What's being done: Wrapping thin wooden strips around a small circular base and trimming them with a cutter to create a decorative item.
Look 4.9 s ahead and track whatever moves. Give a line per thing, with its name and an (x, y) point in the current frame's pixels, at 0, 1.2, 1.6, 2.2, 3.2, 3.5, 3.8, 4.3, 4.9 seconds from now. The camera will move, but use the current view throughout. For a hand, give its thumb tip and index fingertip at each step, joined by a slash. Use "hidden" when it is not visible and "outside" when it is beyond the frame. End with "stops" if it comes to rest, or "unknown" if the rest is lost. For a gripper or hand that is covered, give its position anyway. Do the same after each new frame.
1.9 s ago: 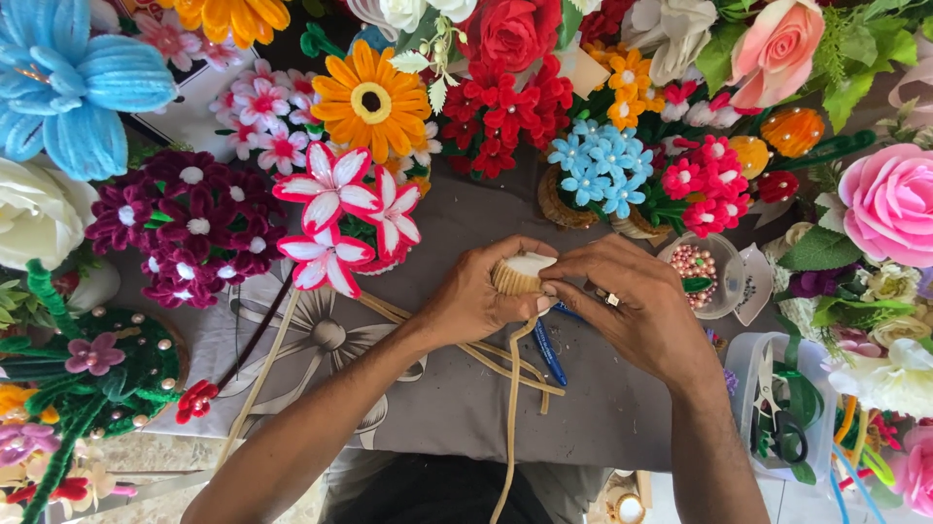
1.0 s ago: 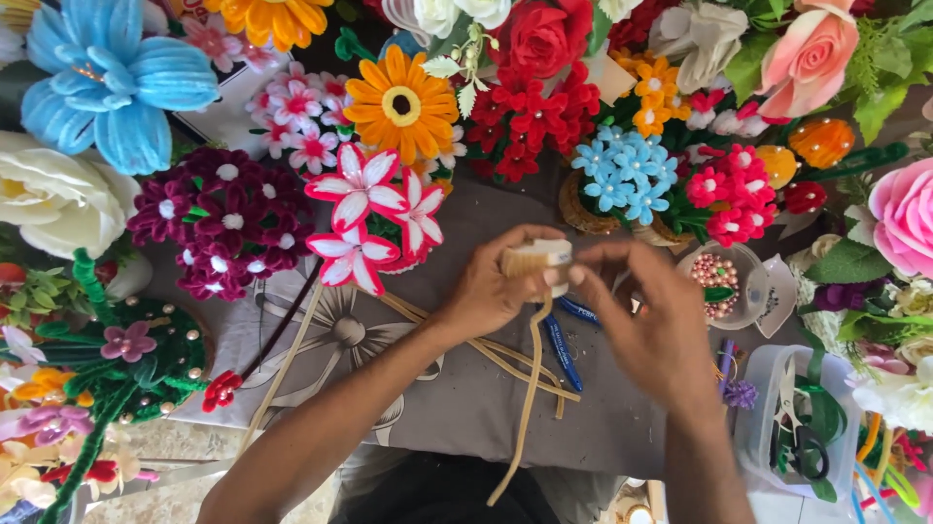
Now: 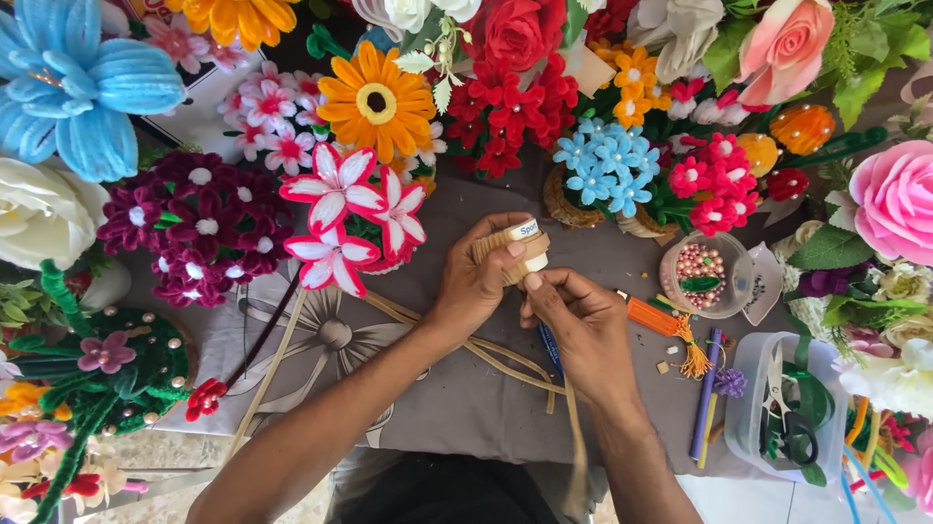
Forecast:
small round white base wrapped in tan strips: (513, 250) (531, 280) (528, 273) (526, 268) (525, 258) (528, 260) (528, 261) (530, 262) (517, 246)
thin tan strip: (571, 400) (682, 374) (636, 330) (649, 305) (654, 296) (655, 297) (655, 296) (657, 299) (644, 302)
blue-handled cutter: (550, 342) (550, 342) (550, 342) (550, 342) (575, 327) (577, 325) (580, 325) (582, 327) (566, 336)
left hand: (520, 244)/(529, 218) (543, 290)/(549, 247) (535, 284)/(550, 249) (535, 278)/(549, 244) (536, 269)/(542, 233) (537, 273)/(546, 234) (537, 273)/(544, 235) (541, 277)/(547, 238) (532, 259)/(532, 216)
right hand: (530, 278)/(520, 286) (561, 303)/(553, 301) (571, 390)/(585, 364) (550, 350)/(593, 292) (594, 353)/(557, 346) (596, 345)/(564, 352) (597, 340)/(565, 343) (594, 334)/(567, 356) (560, 353)/(576, 315)

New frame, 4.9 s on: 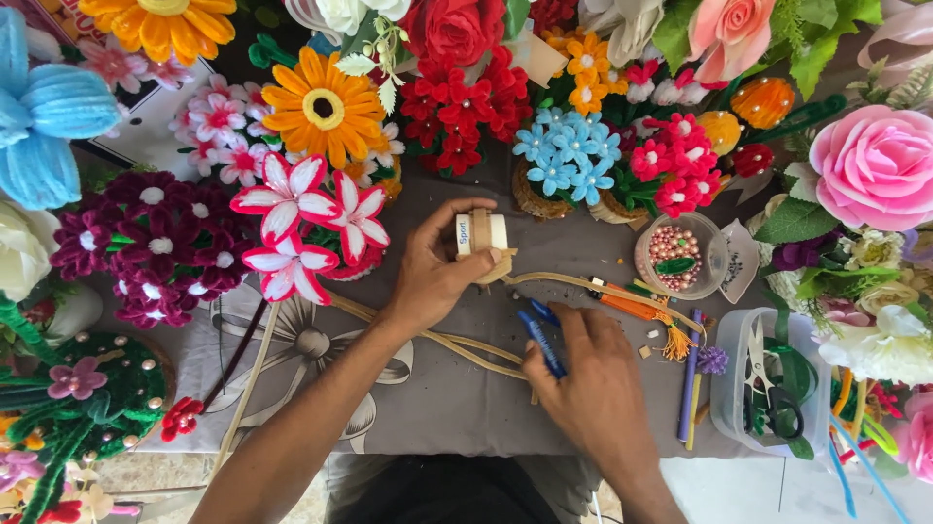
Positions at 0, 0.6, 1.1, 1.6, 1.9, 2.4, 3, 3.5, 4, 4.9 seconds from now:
small round white base wrapped in tan strips: (483, 243) (492, 250) (495, 250) (504, 258) (492, 244) (477, 238) (486, 264) (487, 271) (488, 270) (483, 256)
thin tan strip: (609, 290) (609, 290) (616, 289) (634, 298) (640, 300) (633, 296) (606, 294) (527, 254) (521, 251) (594, 344)
blue-handled cutter: (538, 329) (518, 328) stops
left hand: (498, 254)/(495, 212) (507, 263)/(502, 221) (516, 266)/(504, 215) (521, 276)/(513, 221) (508, 259)/(490, 197) (507, 259)/(485, 195) (521, 262)/(522, 235) (511, 240)/(515, 236) (501, 240)/(508, 234) (517, 266)/(500, 222)
right hand: (535, 347)/(549, 307) (533, 297)/(540, 286) (529, 270)/(527, 260) (526, 264)/(521, 271) (530, 270)/(524, 252) (537, 269)/(537, 264) (541, 259)/(531, 254) (525, 257)/(523, 256) (520, 259)/(523, 259) (544, 263)/(541, 258)

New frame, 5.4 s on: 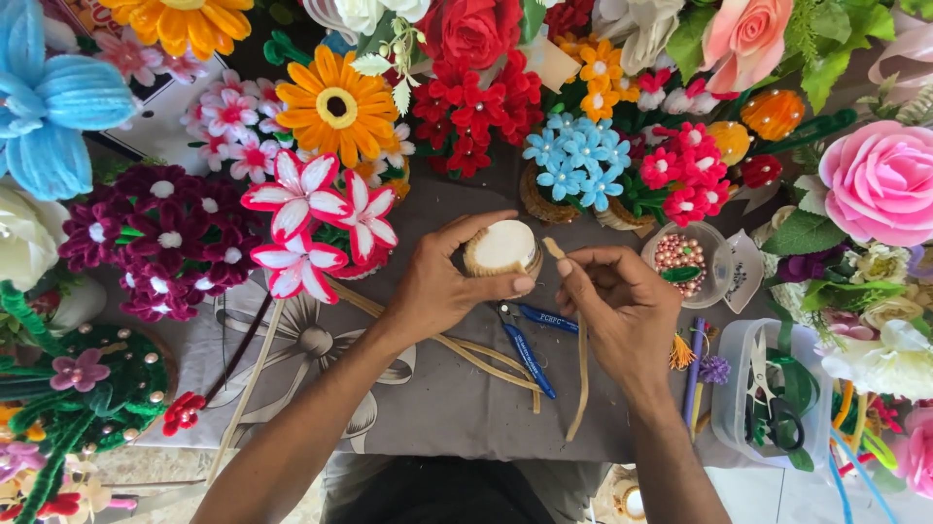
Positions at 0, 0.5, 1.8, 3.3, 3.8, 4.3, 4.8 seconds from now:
thin tan strip: (583, 342) (548, 360) (546, 400) (482, 386) (485, 387) (494, 387) (542, 390)
left hand: (531, 292)/(514, 217) (526, 264)/(513, 203) (520, 275)/(510, 223) (517, 283)/(518, 238) (522, 298)/(521, 248) (518, 272)/(516, 234) (497, 247)/(502, 218)
right hand: (566, 264)/(567, 261) (525, 273)/(533, 269) (514, 289)/(519, 285) (529, 277)/(515, 272) (522, 282)/(509, 277) (518, 278)/(530, 263) (504, 289)/(503, 283)

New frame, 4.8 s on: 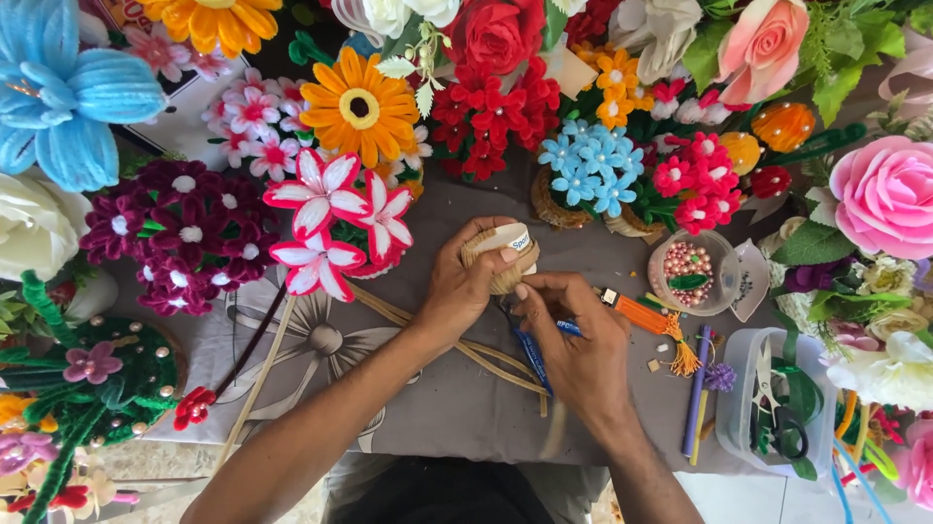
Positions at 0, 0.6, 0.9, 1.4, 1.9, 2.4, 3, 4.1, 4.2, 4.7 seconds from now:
small round white base wrapped in tan strips: (500, 255) (506, 257) (511, 258) (527, 292) (517, 280) (510, 265) stops
thin tan strip: (555, 393) (561, 374) (564, 375) (647, 369) (586, 321) (606, 298) (610, 282) stops
blue-handled cutter: (535, 341) (535, 341) (535, 341) (535, 341) (535, 341) (535, 341) (577, 330) (573, 320) (575, 321) (574, 312)
left hand: (512, 251)/(516, 222) (500, 232)/(519, 219) (502, 232)/(525, 223) (537, 308)/(547, 256) (532, 298)/(539, 259) (526, 278)/(528, 244) (523, 272)/(524, 238) stops
right hand: (520, 292)/(520, 286) (515, 287)/(515, 290) (522, 284)/(519, 287) (551, 314)/(550, 320) (554, 379)/(575, 351) (543, 380)/(574, 318) (592, 353)/(556, 330) (588, 340)/(556, 336) (588, 338)/(558, 337) (583, 332)/(569, 355)

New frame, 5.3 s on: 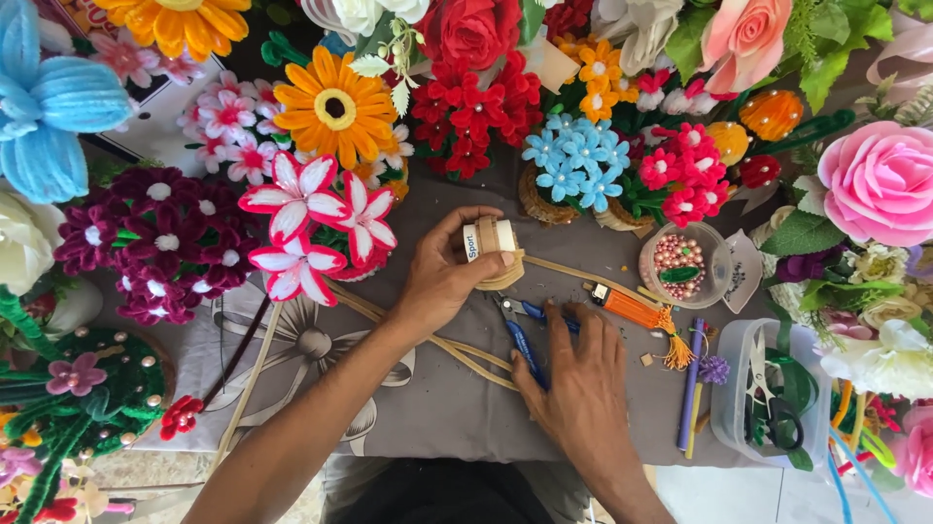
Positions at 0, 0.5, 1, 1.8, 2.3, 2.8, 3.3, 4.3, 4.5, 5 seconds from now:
small round white base wrapped in tan strips: (491, 250) (501, 259) (507, 263) (498, 244) (488, 240) (489, 244) (491, 247) (497, 263) (498, 264) (500, 277)
thin tan strip: (595, 278) (595, 278) (640, 292) (546, 263) (561, 269) (559, 356) (559, 357) (521, 359) stops
left hand: (509, 259)/(500, 221) (523, 269)/(510, 224) (529, 281)/(518, 228) (519, 254)/(511, 211) (513, 258)/(506, 203) (512, 258)/(504, 208) (514, 261)/(508, 214) (518, 283)/(524, 234) (516, 283)/(523, 236) (532, 308)/(531, 253)
right hand: (517, 353)/(551, 302) (536, 279)/(533, 266) (537, 274)/(532, 270) (558, 267)/(557, 262) (551, 271)/(553, 270) (521, 298)/(515, 300) (518, 298)/(516, 302) (525, 272)/(513, 265) (526, 272)/(516, 266) (523, 281)/(522, 281)

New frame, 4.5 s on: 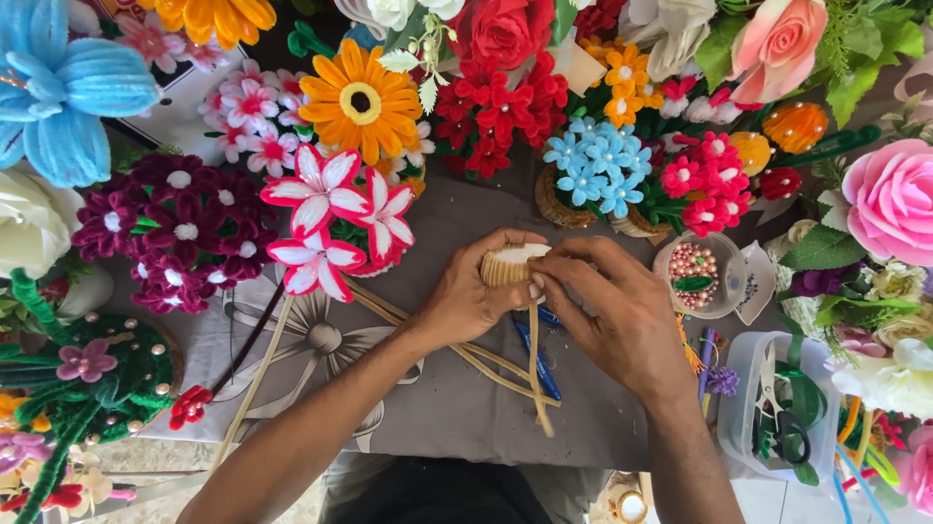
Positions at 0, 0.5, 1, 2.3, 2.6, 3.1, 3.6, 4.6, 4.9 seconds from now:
thin tan strip: (534, 364) (530, 368) (551, 355) (581, 280) (598, 270) (601, 256) (606, 269) (586, 281) (586, 281)
blue-handled cutter: (538, 339) (538, 339) (538, 339) (538, 339) (538, 339) (589, 335) (570, 313) (583, 331) (549, 337)
left hand: (532, 287)/(540, 240) (547, 312)/(547, 257) (526, 259)/(524, 217) (520, 271)/(529, 236) (520, 265)/(525, 227) (519, 260)/(519, 219) (529, 273)/(530, 231) (523, 264)/(524, 221) (527, 267)/(525, 224)
right hand: (545, 276)/(536, 270) (542, 286)/(541, 286) (525, 301)/(532, 286) (573, 318)/(598, 309) (526, 355)/(563, 301) (579, 346)/(566, 322) (573, 328)/(562, 339) (564, 340)/(575, 324) (531, 350)/(554, 315)

